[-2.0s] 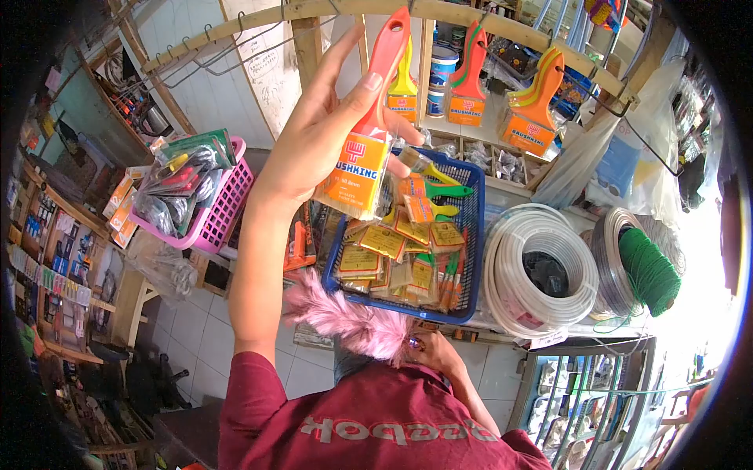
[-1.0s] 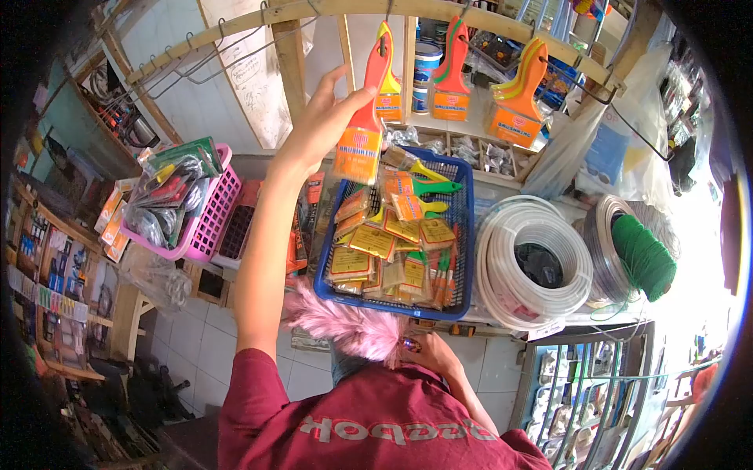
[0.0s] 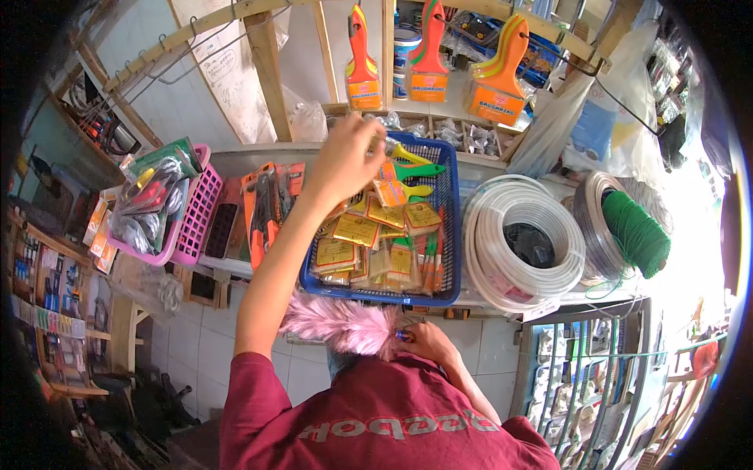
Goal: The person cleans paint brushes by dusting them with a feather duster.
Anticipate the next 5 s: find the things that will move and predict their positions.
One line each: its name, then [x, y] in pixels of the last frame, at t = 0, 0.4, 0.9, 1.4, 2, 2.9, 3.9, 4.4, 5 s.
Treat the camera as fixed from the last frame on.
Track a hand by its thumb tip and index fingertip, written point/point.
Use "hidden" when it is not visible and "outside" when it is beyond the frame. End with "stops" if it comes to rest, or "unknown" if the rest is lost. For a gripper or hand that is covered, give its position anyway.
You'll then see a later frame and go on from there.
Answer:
pink feather duster: [347, 325] [349, 327] [357, 334] [378, 266] [386, 261] [394, 243] [376, 276] [449, 258] [448, 256]
yellow-handled paint brush: [405, 192] [405, 193] [333, 153] [312, 187] [287, 190] [303, 196] [365, 217] [357, 262] [354, 260]
left hand: [383, 144]/[380, 130] [402, 199]/[389, 182] [325, 180]/[339, 161] [311, 221]/[336, 198] [297, 236]/[318, 197] [300, 234]/[314, 199] [303, 273]/[326, 254] [316, 261]/[348, 247] [346, 296]/[352, 250]
right hand: [397, 344]/[403, 334] [400, 344]/[404, 333] [426, 364]/[425, 347] [433, 338]/[440, 333] [429, 334]/[434, 328] [413, 334]/[416, 327] [435, 338]/[436, 332] [466, 343]/[474, 327] [462, 342]/[467, 333]

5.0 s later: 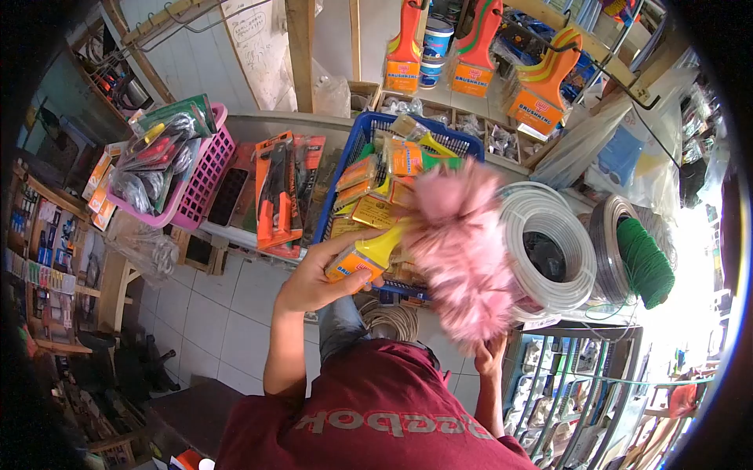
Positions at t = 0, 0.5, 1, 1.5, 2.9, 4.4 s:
pink feather duster: [464, 254] [402, 286] [511, 234] [425, 264] [398, 268] [410, 250]
yellow-handled paint brush: [379, 248] [406, 228] [369, 246] [358, 240] [400, 194] [404, 182]
left hand: [366, 285]/[376, 236] [353, 275]/[360, 234] [347, 277]/[363, 242] [352, 263]/[355, 226] [354, 255]/[358, 221] [322, 237]/[328, 203]
right hand: [466, 344]/[471, 334] [461, 344]/[464, 337] [477, 328]/[479, 324] [469, 331]/[471, 321] [461, 329]/[464, 319] [452, 327]/[457, 323]

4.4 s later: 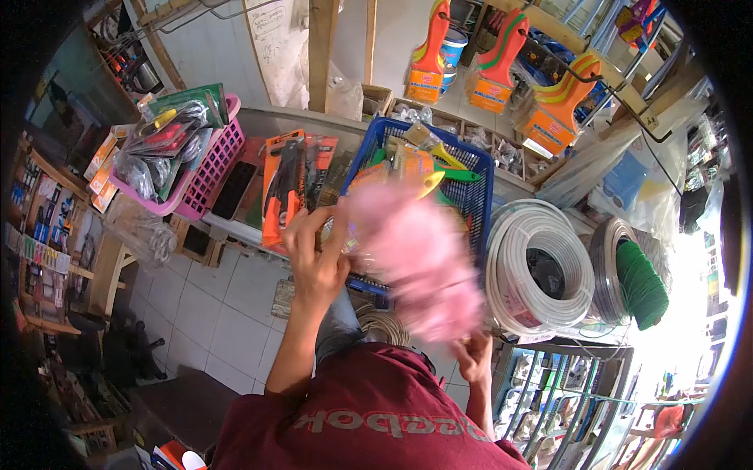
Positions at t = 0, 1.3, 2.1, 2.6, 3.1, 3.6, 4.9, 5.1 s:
pink feather duster: [416, 258] [484, 241] [495, 233] [504, 236] [404, 248] [462, 235] [436, 233] [346, 286]
yellow-handled paint brush: [421, 193] [392, 240] [394, 233] [381, 217] [382, 233] [378, 216] [357, 210] [363, 203]
left hand: [334, 241]/[345, 207] [377, 260]/[387, 227] [364, 255]/[362, 224] [352, 242]/[344, 217] [330, 221]/[354, 206] [304, 224]/[350, 197] [281, 227]/[321, 188] [288, 225]/[326, 190]
right hand: [453, 337]/[457, 333] [483, 336]/[487, 329] [491, 327]/[492, 328] [474, 333]/[474, 326] [447, 332]/[450, 331] [448, 332]/[448, 338] [440, 331]/[441, 335] [419, 350]/[427, 349]

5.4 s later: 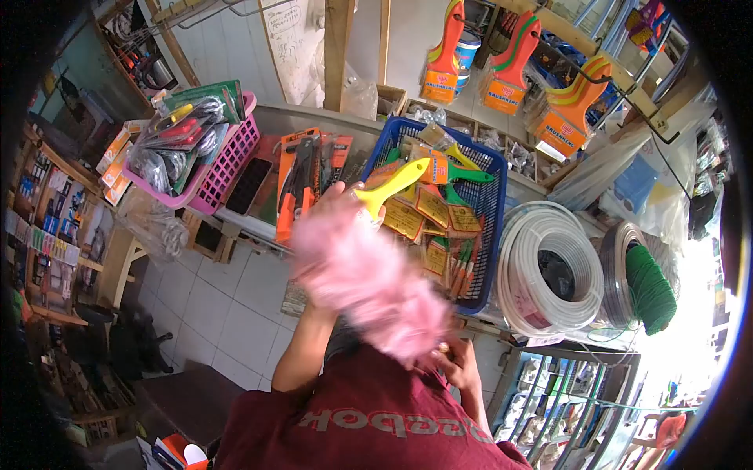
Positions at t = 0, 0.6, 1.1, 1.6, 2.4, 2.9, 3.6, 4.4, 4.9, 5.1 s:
pink feather duster: [371, 284] [456, 238] [393, 257] [400, 257] [458, 236] [400, 256] [426, 241] [492, 237] [393, 285] [465, 241]
yellow-handled paint brush: [376, 196] [373, 207] [410, 196] [415, 192] [383, 225] [413, 194] [367, 194] [368, 215] [374, 194] [369, 220]
left hand: [304, 220]/[338, 188] [300, 222]/[342, 190] [339, 252]/[354, 198] [363, 249]/[363, 217] [374, 254]/[384, 221] [369, 256]/[372, 223] [338, 221]/[345, 209] [357, 243]/[362, 208] [364, 245]/[374, 215] [345, 232]/[379, 220]
right hand: [432, 349]/[438, 343] [444, 343]/[445, 339] [440, 339]/[446, 340] [447, 342]/[450, 339] [460, 336]/[460, 340] [448, 341]/[449, 336] [447, 338]/[451, 331] [476, 334]/[474, 334] [452, 348]/[456, 342] [461, 340]/[461, 331]

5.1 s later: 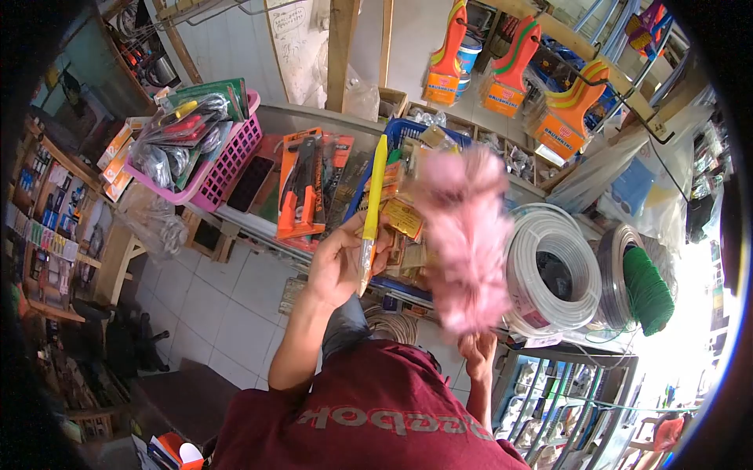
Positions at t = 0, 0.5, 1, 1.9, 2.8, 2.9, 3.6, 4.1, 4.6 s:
pink feather duster: [465, 241] [375, 287] [443, 235] [386, 264] [449, 227] [459, 228] [420, 243] [418, 246] [407, 260]
yellow-handled paint brush: [372, 216] [364, 205] [330, 206] [306, 195] [309, 208] [309, 208] [326, 221] [384, 127] [426, 105]
left hand: [348, 227]/[381, 217] [355, 211]/[385, 203] [315, 204]/[337, 173] [299, 207]/[320, 167] [300, 218]/[298, 177] [303, 217]/[298, 177] [337, 226]/[338, 194] [377, 123]/[354, 66] [427, 91]/[391, 18]
right hand: [461, 338]/[460, 330] [443, 347]/[447, 337] [448, 328]/[449, 334] [425, 340]/[427, 328] [436, 326]/[431, 325] [436, 331]/[432, 331] [434, 333]/[430, 331] [434, 327]/[435, 329] [436, 326]/[444, 327]

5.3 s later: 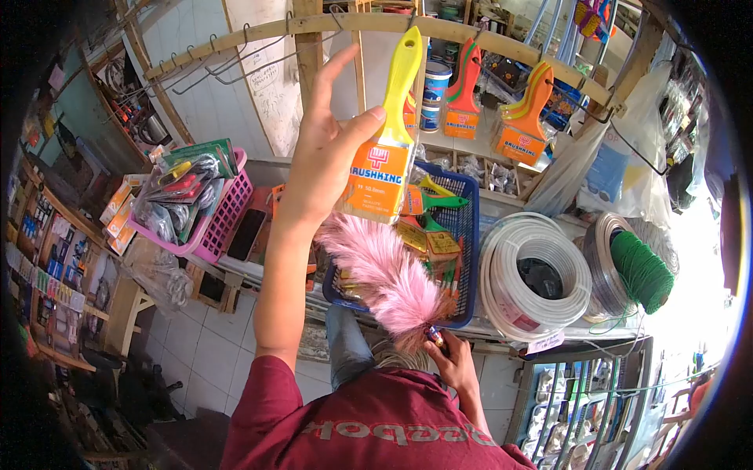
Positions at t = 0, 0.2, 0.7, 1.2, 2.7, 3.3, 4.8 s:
pink feather duster: [386, 280] [384, 280] [384, 280] [383, 277] [379, 336] [372, 336] [360, 313]
yellow-handled paint brush: [392, 132] [388, 136] [382, 142] [389, 141] [403, 100] stops
second yellow-handled paint brush: [425, 181] [425, 181] [425, 181] [425, 181] [425, 181] [421, 195] [338, 236]
left hand: [382, 112]/[356, 54] [381, 119]/[357, 60] [375, 120]/[357, 64] [391, 125]/[380, 87] [411, 179]/[423, 168] [400, 202]/[401, 188] [320, 232]/[347, 210]
right hand: [427, 345]/[437, 342] [427, 344]/[436, 339] [427, 346]/[435, 337] [427, 345]/[435, 339] [424, 361]/[433, 356] [425, 361]/[434, 357] [421, 373]/[425, 363]

